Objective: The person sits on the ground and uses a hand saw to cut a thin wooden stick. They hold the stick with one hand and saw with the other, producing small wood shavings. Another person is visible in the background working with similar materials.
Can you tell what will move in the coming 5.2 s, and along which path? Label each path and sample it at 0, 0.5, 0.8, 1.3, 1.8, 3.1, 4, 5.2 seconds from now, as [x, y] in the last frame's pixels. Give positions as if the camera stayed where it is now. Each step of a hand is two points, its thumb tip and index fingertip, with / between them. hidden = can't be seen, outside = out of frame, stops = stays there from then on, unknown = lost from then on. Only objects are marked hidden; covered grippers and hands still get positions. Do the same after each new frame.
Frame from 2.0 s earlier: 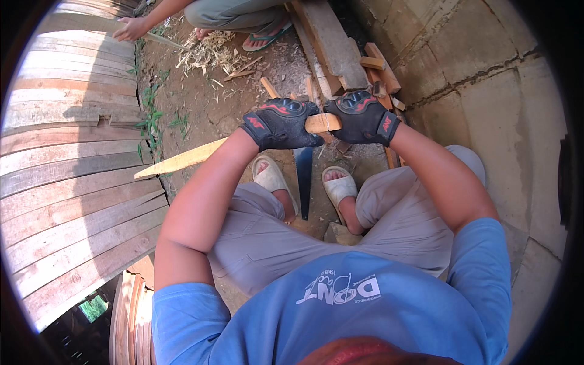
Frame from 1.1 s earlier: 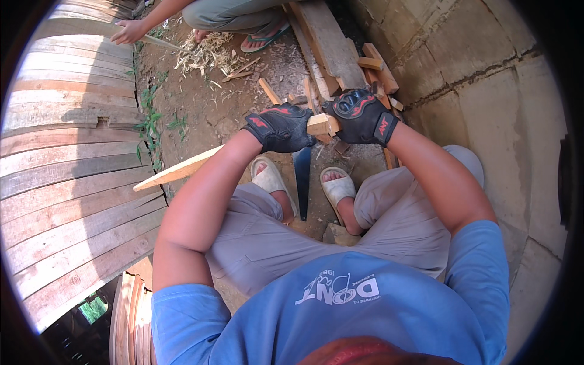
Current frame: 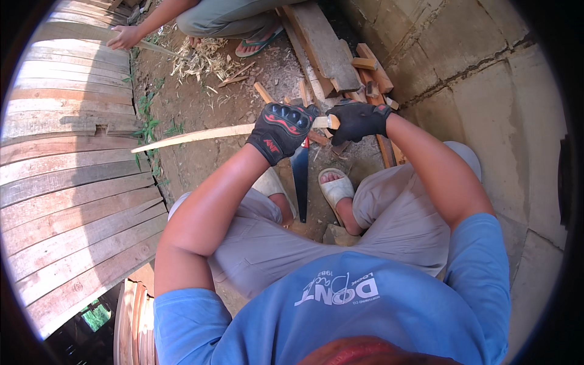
long tapered wooden stick: [231, 130] [231, 137] [209, 146] [183, 149] [212, 134] [277, 116] [229, 115] [306, 98]
short wooden offcut: [334, 121] [331, 110] [339, 114] [362, 76] [338, 133] hidden hidden hidden
red-handled hand saw: [300, 169] [300, 169] [300, 169] [300, 169] hidden [303, 173] [325, 230] [480, 242]
left hand: [303, 126]/[304, 119] [302, 124]/[297, 110] [284, 139]/[273, 126] [266, 118]/[252, 122] [288, 115]/[289, 100] [301, 104]/[293, 75] [240, 88]/[224, 62] [331, 88]/[322, 77]
right hand: [337, 144]/[338, 136] [334, 123]/[333, 107] [344, 124]/[346, 105] [360, 85]/[369, 69] [343, 146]/[345, 132] [296, 129]/[300, 121] [375, 206]/[384, 192] [500, 267]/[484, 274]

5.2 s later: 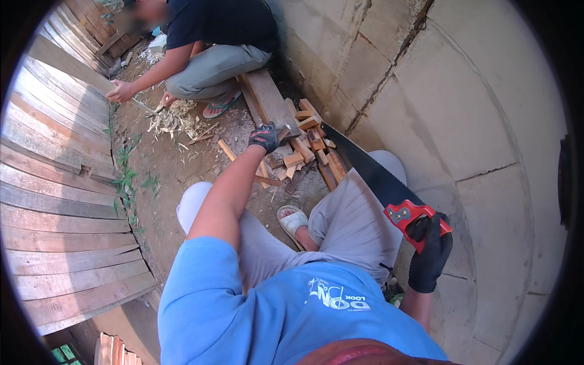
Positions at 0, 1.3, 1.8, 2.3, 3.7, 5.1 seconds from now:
long tapered wooden stick: [260, 149] [241, 180] [241, 180] [246, 169] [222, 198] [216, 174]
red-handled hand saw: [385, 187] [257, 235] [265, 227] [278, 211] [282, 223] [254, 212]
left hand: [278, 137]/[271, 130] [284, 191]/[283, 192] [292, 191]/[294, 191] [251, 166]/[244, 159] [229, 194]/[225, 189] [228, 173]/[217, 167]
right hand: [436, 216]/[425, 229] [307, 251]/[296, 229] [312, 241]/[310, 217] [325, 228]/[326, 207] [332, 224]/[331, 208] [329, 219]/[328, 199]

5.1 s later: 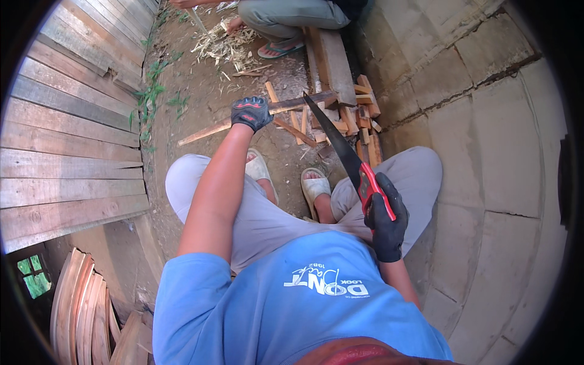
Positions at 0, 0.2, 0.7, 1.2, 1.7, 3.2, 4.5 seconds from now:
red-handled hand saw: [349, 160] [345, 154] [339, 146] [344, 145] [347, 141] [315, 110] [328, 120]
right hand: [379, 197]/[382, 176] [376, 191]/[378, 172] [374, 185]/[373, 167] [380, 178]/[380, 160] [385, 172]/[383, 156] [347, 132]/[347, 119] [358, 147]/[357, 132]

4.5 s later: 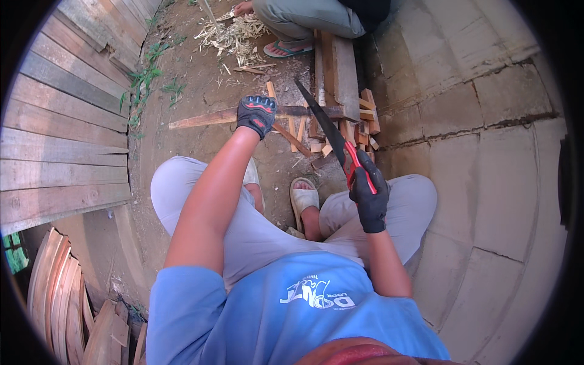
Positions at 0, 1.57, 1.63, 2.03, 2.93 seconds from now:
red-handled hand saw: [335, 137] [316, 96] [312, 93] [310, 92] [338, 133]
left hand: [272, 112]/[267, 108] [286, 123]/[272, 118] stops
right hand: [361, 170]/[363, 154] [335, 107]/[334, 99] [331, 103]/[331, 95] [331, 102]/[330, 94] [371, 158]/[367, 145]

